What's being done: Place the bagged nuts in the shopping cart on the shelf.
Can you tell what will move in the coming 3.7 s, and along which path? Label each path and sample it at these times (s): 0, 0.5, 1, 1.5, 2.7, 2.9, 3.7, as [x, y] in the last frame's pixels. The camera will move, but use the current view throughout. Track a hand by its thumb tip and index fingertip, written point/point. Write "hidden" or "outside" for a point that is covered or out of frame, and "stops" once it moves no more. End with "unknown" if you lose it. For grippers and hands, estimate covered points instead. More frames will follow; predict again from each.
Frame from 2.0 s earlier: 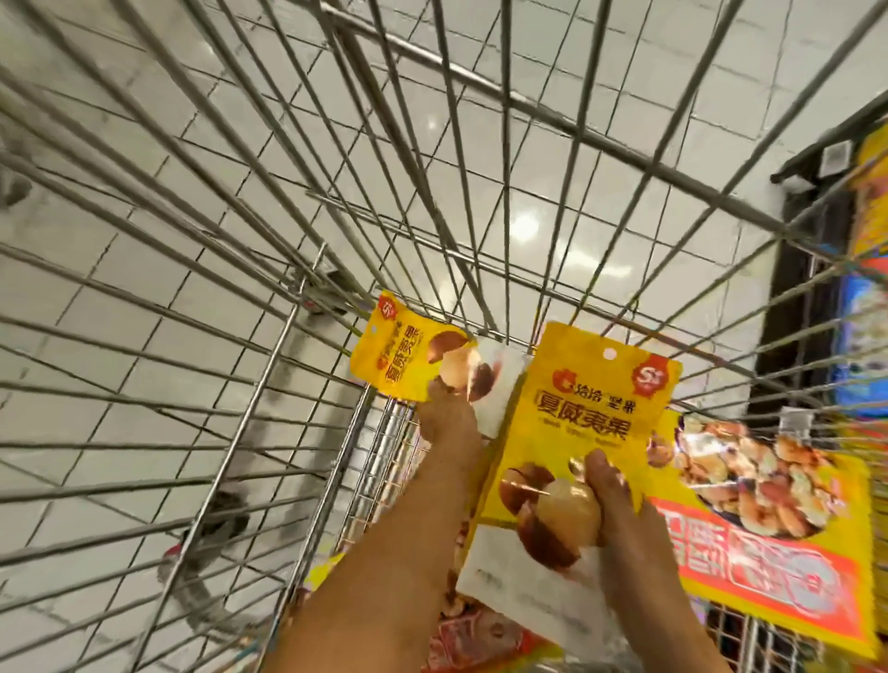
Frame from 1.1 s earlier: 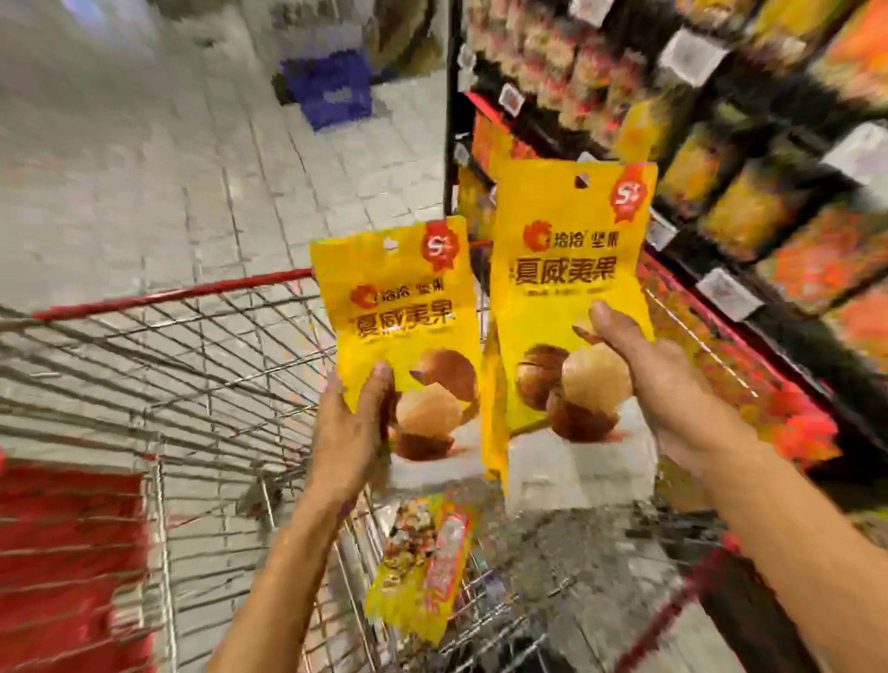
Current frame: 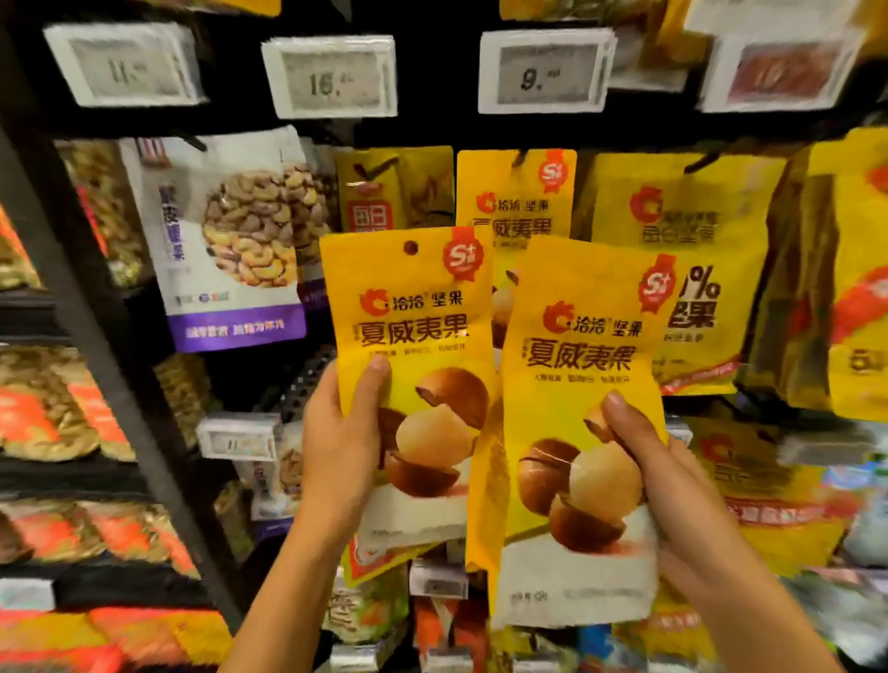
yellow and white macadamia bag: [412, 389] [494, 288] [515, 272] [508, 280] hidden hidden hidden
yellow and white macadamia bag: [583, 430] [612, 357] [639, 323] [634, 306] [530, 282] [529, 288] [514, 269]
left hand: [377, 349]/[399, 348] [463, 237]/[485, 263] [484, 195]/[515, 223] [477, 203]/[504, 230] [476, 158]/[501, 189] [478, 168]/[498, 199] [483, 304]/[464, 279]
right hand: [616, 414]/[579, 410] [648, 350]/[612, 349] [668, 305]/[633, 325] [658, 295]/[631, 318] [563, 247]/[540, 254] [561, 255]/[539, 260] [544, 321]/[559, 294]

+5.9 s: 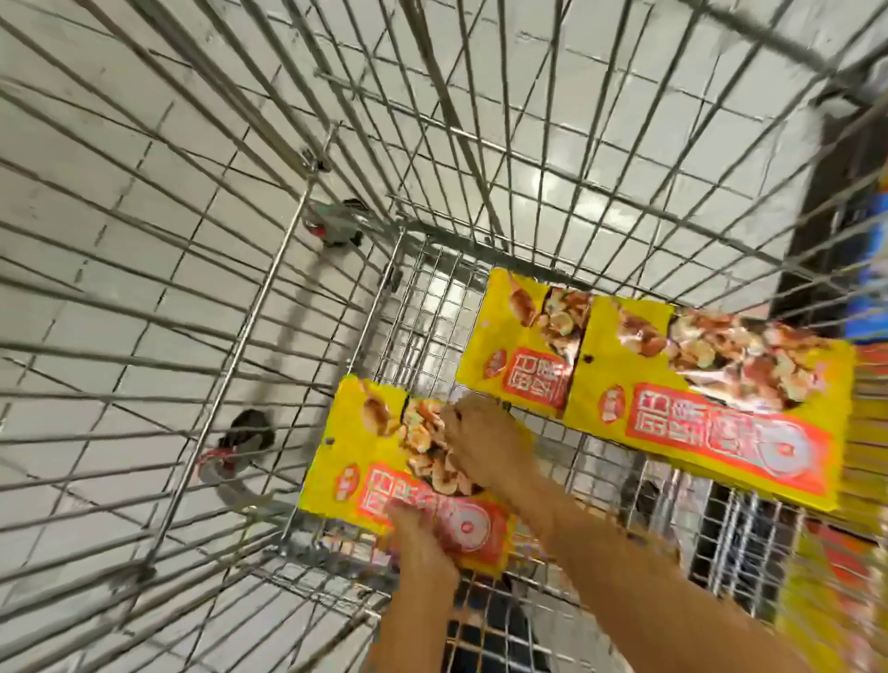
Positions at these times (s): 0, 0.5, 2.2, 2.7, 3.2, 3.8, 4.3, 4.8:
yellow mixed nuts bag with red label: [409, 472] [585, 414] hidden hidden outside outside [737, 505] [688, 491]
yellow mixed nuts bag with red label: [708, 398] [708, 398] hidden hidden [666, 348] [475, 343] [419, 404] [476, 388]
left hand: [400, 488]/[434, 486] [543, 358]/[488, 374] unknown
right hand: [454, 419]/[453, 407] [718, 438]/[681, 431] unknown

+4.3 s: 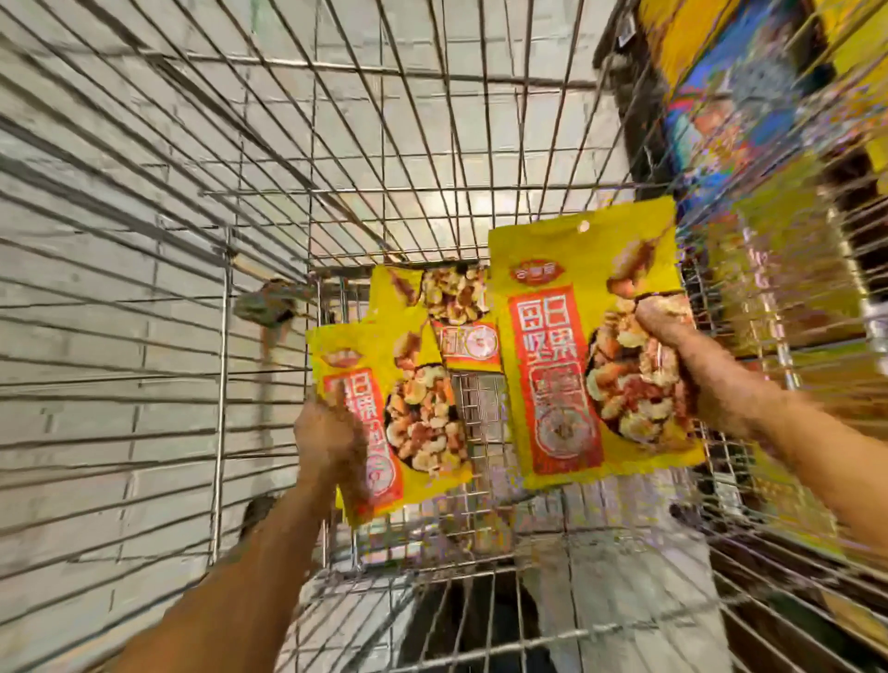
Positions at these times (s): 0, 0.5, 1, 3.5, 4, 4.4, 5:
yellow mixed nuts bag with red label: [597, 347] [571, 353] hidden hidden hidden hidden hidden
yellow mixed nuts bag with red label: [393, 413] [432, 373] hidden hidden hidden hidden hidden
left hand: [349, 381]/[343, 407] [404, 334]/[374, 348] unknown
right hand: [635, 311]/[610, 346] [606, 323]/[576, 347] unknown

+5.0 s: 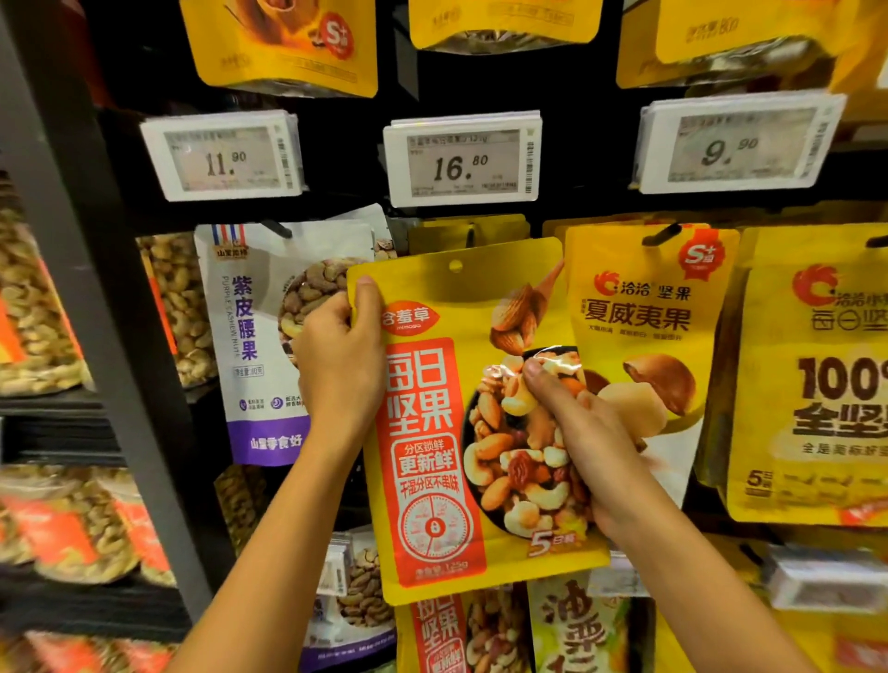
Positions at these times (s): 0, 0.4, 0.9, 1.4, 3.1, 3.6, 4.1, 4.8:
yellow mixed nuts bag with red label: [479, 420] [480, 406] [475, 387] [503, 264] stops
left hand: [366, 268]/[370, 331] [378, 252]/[385, 315] [381, 279]/[396, 313] outside unknown
right hand: [525, 369]/[501, 382] [526, 362]/[499, 383] [532, 381]/[523, 389] outside unknown

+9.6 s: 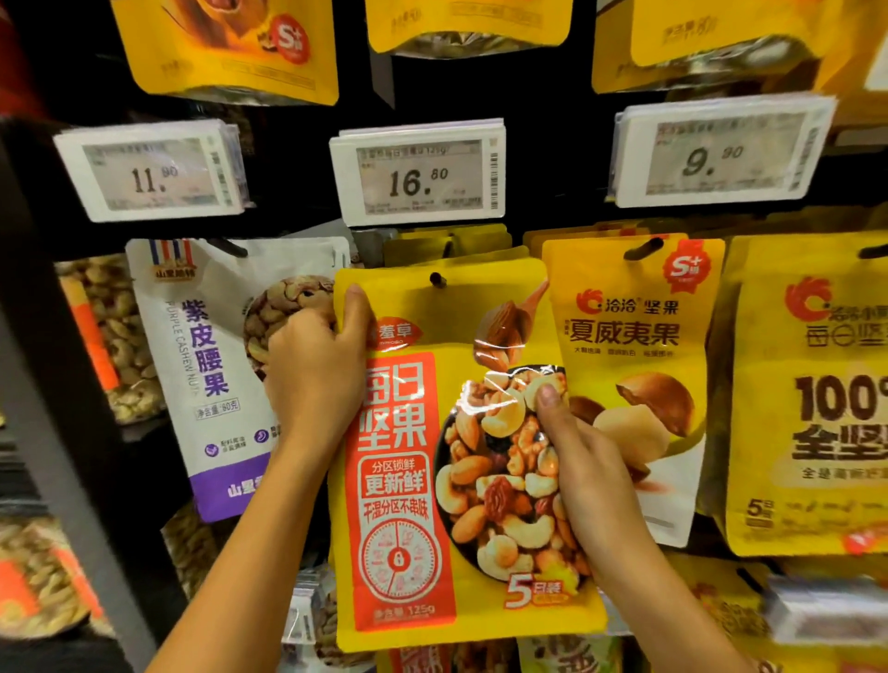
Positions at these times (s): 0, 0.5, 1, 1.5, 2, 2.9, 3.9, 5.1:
yellow and white macadamia bag: [631, 382] [631, 382] [631, 382] [631, 382] [637, 385] [668, 450] [655, 382] [659, 392]
yellow mixed nuts bag with red label: [462, 451] [437, 417] [435, 395] [438, 416] stops
left hand: [348, 276]/[350, 337] [453, 506]/[449, 435] [455, 483]/[445, 418] [601, 490]/[576, 437] [576, 316]/[586, 286] [572, 313]/[596, 297] [554, 260]/[570, 251] [590, 506]/[572, 464]
right hand: [542, 396]/[493, 415] [481, 506]/[488, 442] [486, 494]/[482, 429] outside/[867, 473] [718, 312]/[675, 294] [713, 307]/[686, 318] [713, 255]/[695, 267] [746, 531]/[704, 482]

